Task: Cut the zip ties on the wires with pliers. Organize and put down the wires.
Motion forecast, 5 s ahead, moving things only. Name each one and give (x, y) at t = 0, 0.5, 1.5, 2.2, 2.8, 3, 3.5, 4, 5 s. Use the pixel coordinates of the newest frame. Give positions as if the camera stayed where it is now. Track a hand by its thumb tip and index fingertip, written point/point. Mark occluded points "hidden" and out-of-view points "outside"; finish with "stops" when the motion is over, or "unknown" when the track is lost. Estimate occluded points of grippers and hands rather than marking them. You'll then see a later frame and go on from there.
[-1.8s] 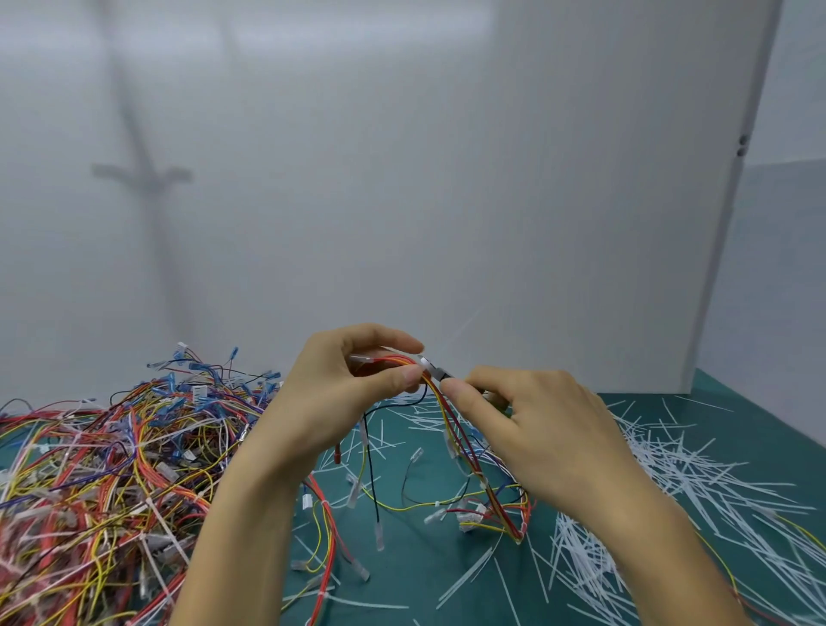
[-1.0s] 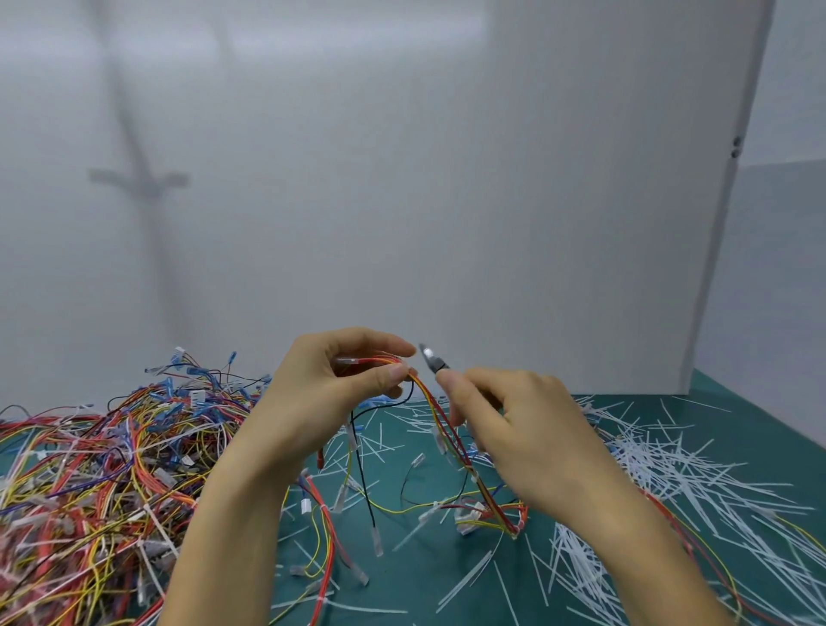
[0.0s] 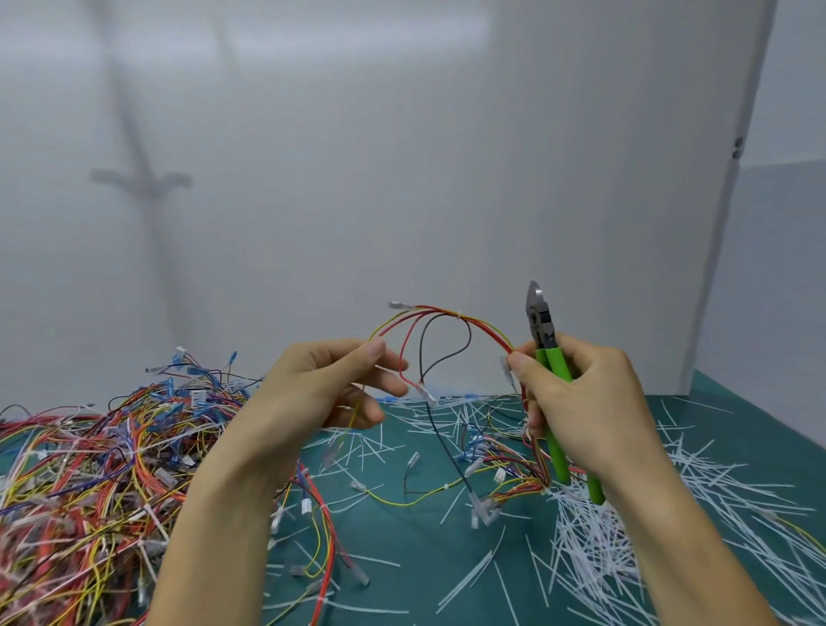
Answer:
green-handled cutting pliers: (554, 367) (526, 383) (517, 386) (500, 380) (447, 428) (470, 405) (530, 495) (561, 510) (509, 528)
multicolored wire harness: (490, 338) (470, 370) (456, 404) (432, 374) (400, 399) (378, 380) (387, 372) (389, 374) (397, 360)
left hand: (381, 342)/(405, 366) (386, 341)/(438, 432) (449, 382)/(431, 364) (463, 453)/(480, 453) (402, 351)/(417, 339) (382, 350)/(383, 317) (398, 354)/(372, 320) (400, 351)/(373, 318) (405, 339)/(383, 313)
right hand: (508, 351)/(508, 351) (476, 387)/(481, 381) (471, 386)/(452, 376) (450, 370)/(462, 386) (392, 443)/(405, 444) (458, 349)/(436, 398) (480, 472)/(506, 463) (471, 486)/(495, 475) (498, 306)/(484, 312)

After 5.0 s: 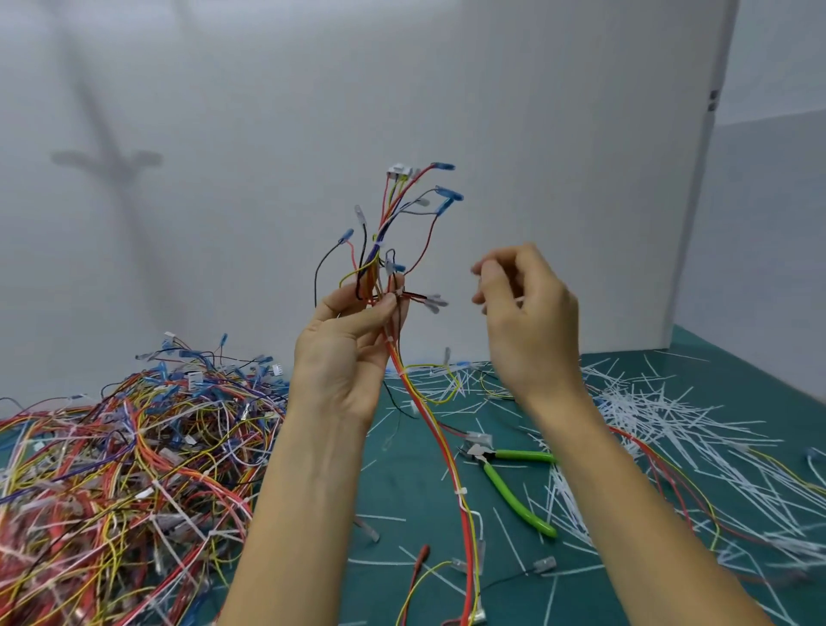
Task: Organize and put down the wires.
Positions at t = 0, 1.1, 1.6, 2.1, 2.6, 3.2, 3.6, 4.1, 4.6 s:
multicolored wire harness: (391, 323) (501, 300) (475, 303) (489, 308) (466, 310) (413, 327) (389, 326) (380, 331) (395, 335)
left hand: (397, 303)/(375, 277) (401, 325)/(416, 301) (395, 280)/(392, 291) (338, 253)/(355, 276) (396, 285)/(362, 258) (422, 308)/(402, 261) (386, 305)/(373, 275) (358, 311)/(348, 288) (403, 315)/(389, 262)
right hand: (488, 264)/(473, 270) (495, 265)/(475, 262) (464, 283)/(447, 265) (478, 280)/(461, 269) (457, 291)/(448, 273) (452, 301)/(419, 283) (431, 313)/(427, 322) (442, 314)/(439, 315) (457, 287)/(449, 284)

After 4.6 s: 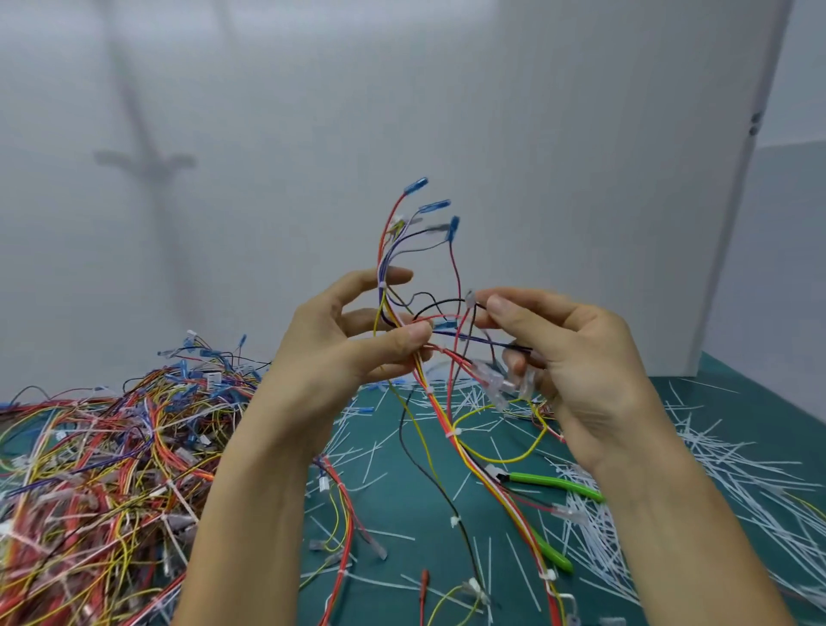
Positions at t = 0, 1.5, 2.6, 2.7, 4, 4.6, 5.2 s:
multicolored wire harness: (418, 351) (409, 330) (462, 356) (462, 348) (460, 329) (498, 339) (467, 347)
left hand: (428, 332)/(416, 276) (400, 292)/(371, 252) (484, 322)/(481, 351) (486, 348)/(490, 343) (399, 316)/(418, 378) (468, 379)/(465, 364) (372, 292)/(435, 341)
right hand: (484, 306)/(477, 303) (486, 305)/(483, 337) (461, 317)/(473, 313) (467, 322)/(475, 317) (482, 307)/(462, 290) (527, 282)/(511, 270) (455, 360)/(442, 337)

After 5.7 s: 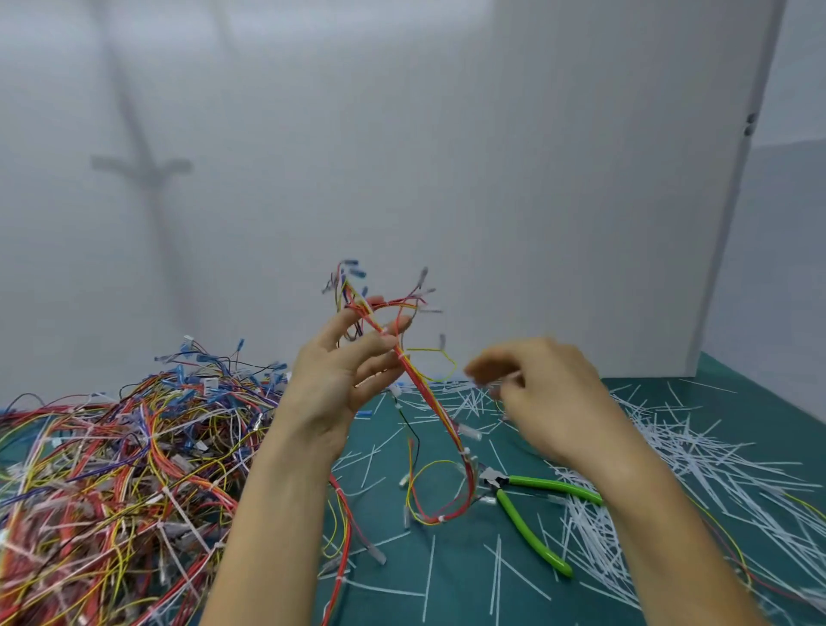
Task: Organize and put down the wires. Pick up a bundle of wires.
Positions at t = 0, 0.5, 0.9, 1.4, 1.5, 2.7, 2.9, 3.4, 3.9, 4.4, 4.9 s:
multicolored wire harness: (403, 355) (481, 322) (514, 312) (579, 275) (596, 274) (587, 295) (577, 416) (604, 423) stops
left hand: (395, 341)/(390, 305) (454, 355)/(487, 313) (510, 385)/(445, 298) (478, 397)/(461, 362) (429, 362)/(418, 325) (643, 395)/(642, 378) (526, 436)/(532, 439) (449, 383)/(454, 381) (370, 357)/(376, 349) (329, 377)/(316, 392) (361, 326)/(359, 337)
right hand: (506, 381)/(462, 373) (480, 302)/(468, 318) (520, 290)/(489, 305) (587, 244)/(556, 267) (609, 237)/(575, 260) (590, 297)/(574, 298) (568, 387)/(564, 380) (512, 370)/(508, 346) (421, 362)/(414, 350) (339, 428)/(319, 431) unknown

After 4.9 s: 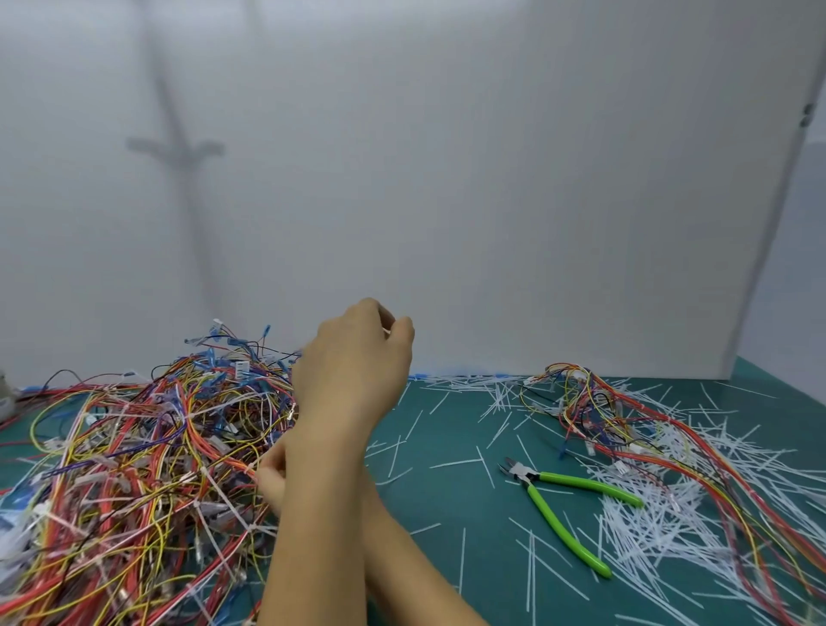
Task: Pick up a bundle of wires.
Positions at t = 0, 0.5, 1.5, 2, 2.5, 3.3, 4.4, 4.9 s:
multicolored wire harness: hidden (285, 417) (395, 418) (419, 408) (545, 342) (567, 327) (453, 348) (475, 307)
left hand: (402, 313)/(398, 324) (395, 308)/(393, 321) (413, 348)/(347, 368) (363, 357)/(367, 307) (282, 368)/(287, 379) (286, 388)/(253, 396) (435, 320)/(439, 325) (412, 384)/(418, 406)

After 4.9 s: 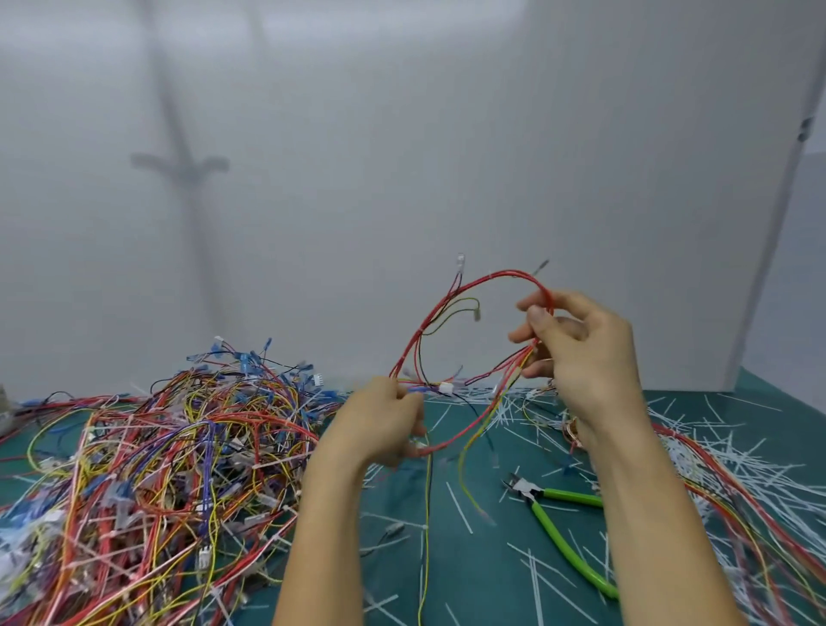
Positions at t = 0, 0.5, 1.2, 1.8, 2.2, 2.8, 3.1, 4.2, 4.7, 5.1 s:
multicolored wire harness: (478, 323) (500, 312) (449, 409) (351, 374) (405, 347) (460, 341) (474, 346) (428, 352) (464, 346) (447, 339)
left hand: (414, 400)/(420, 423) (346, 414)/(355, 443) (402, 382)/(403, 362) (330, 325)/(301, 302) (404, 298)/(382, 268) (461, 330)/(450, 300) (469, 347)/(479, 377) (400, 309)/(406, 307) (470, 341)/(464, 331) (444, 326)/(447, 296)
right hand: (533, 308)/(519, 304) (569, 294)/(561, 287) (496, 357)/(477, 347) (557, 394)/(517, 340) (442, 299)/(443, 279) (474, 293)/(462, 286) (486, 287)/(485, 281) (437, 372)/(442, 354) (449, 320)/(457, 297) (454, 337)/(455, 303)

